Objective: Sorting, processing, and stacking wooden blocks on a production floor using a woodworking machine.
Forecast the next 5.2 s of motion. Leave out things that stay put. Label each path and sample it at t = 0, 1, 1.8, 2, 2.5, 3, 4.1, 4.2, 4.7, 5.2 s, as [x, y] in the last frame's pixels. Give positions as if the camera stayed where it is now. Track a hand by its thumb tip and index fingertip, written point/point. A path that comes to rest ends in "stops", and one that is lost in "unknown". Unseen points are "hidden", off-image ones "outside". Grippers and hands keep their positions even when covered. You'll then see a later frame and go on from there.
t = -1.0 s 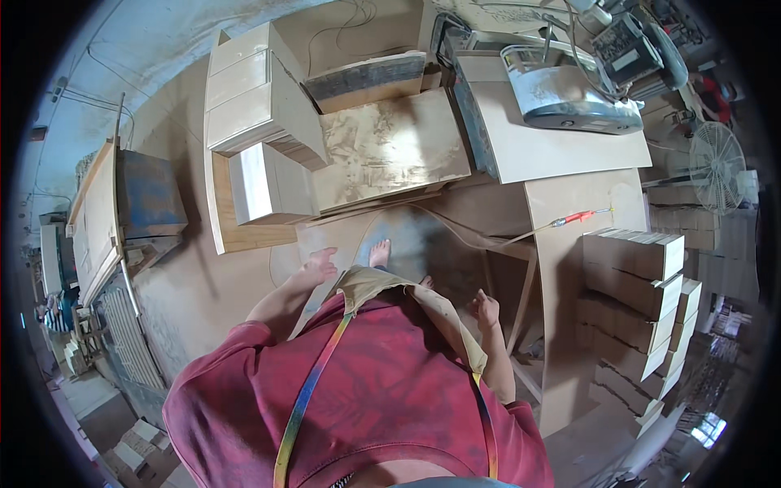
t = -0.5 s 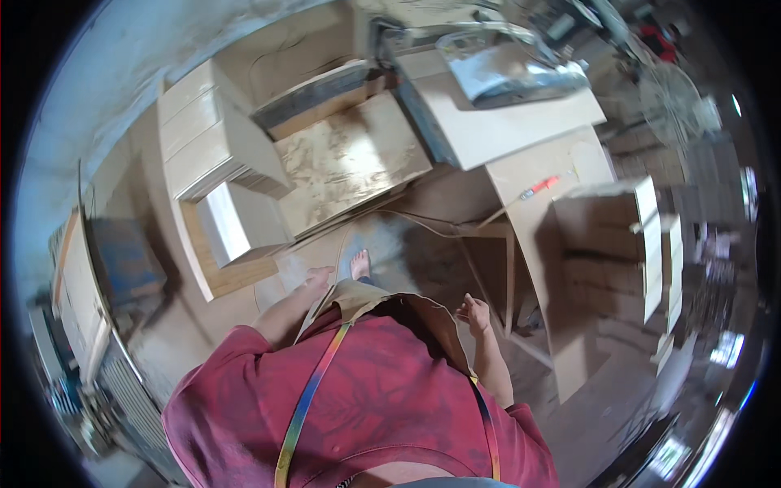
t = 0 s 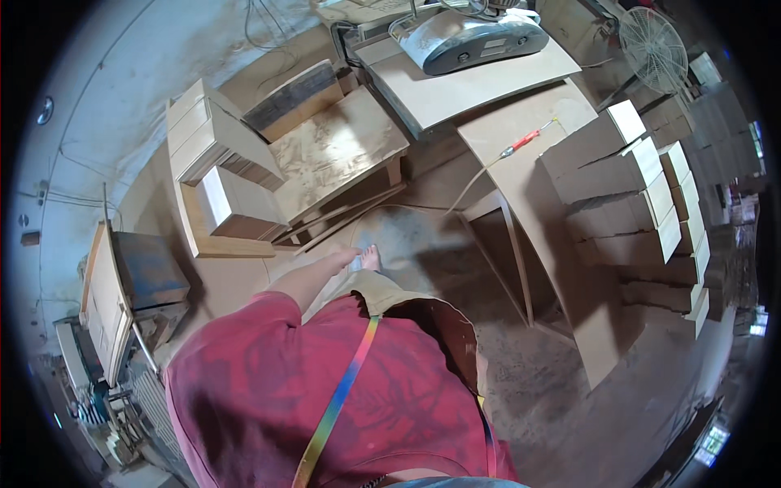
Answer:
left hand: [365, 251]/[357, 258] [375, 259]/[369, 270] [385, 278]/[384, 290] [374, 281]/[380, 291] [369, 282]/[367, 295] [353, 291]/[348, 301] [353, 256]/[346, 257] [368, 248]/[360, 248] [452, 223]/[446, 221] [538, 282]/[532, 282]
right hand: [476, 348]/[471, 353] [520, 279]/[512, 288] [532, 257]/[530, 271] [527, 260]/[526, 274] [512, 280]/[511, 290] [493, 292]/[491, 300] [452, 352]/[445, 351] [465, 342]/[459, 339] [385, 361]/[377, 358] [441, 382]/[435, 375]

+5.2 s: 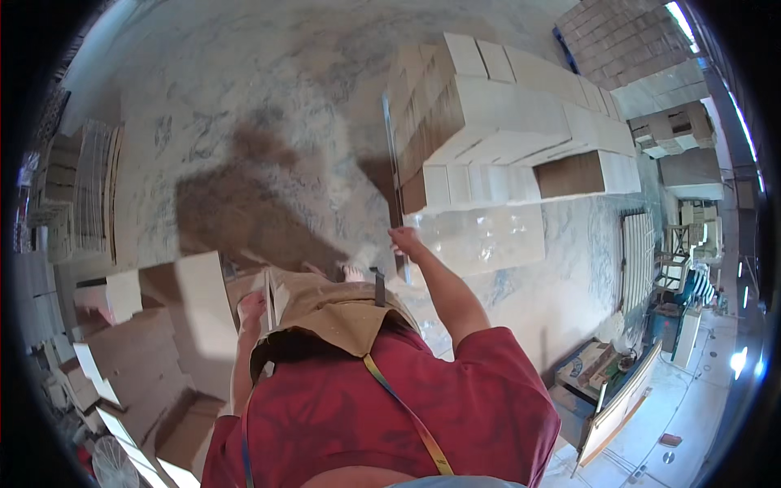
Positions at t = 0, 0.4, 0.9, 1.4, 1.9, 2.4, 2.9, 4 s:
left hand: [261, 302]/[266, 301] [270, 262]/[271, 254] [234, 229]/[238, 233] [297, 312]/[304, 306] [303, 258]/[307, 251] [263, 268]/[261, 265] [231, 302]/[234, 302] [234, 332]/[234, 333]
right hand: [386, 232]/[388, 241] [412, 258]/[419, 265] [364, 188]/[371, 191] [266, 155]/[270, 155] [228, 170]/[234, 168] [179, 224]/[181, 219] [172, 340]/[172, 334] [236, 409]/[232, 403]

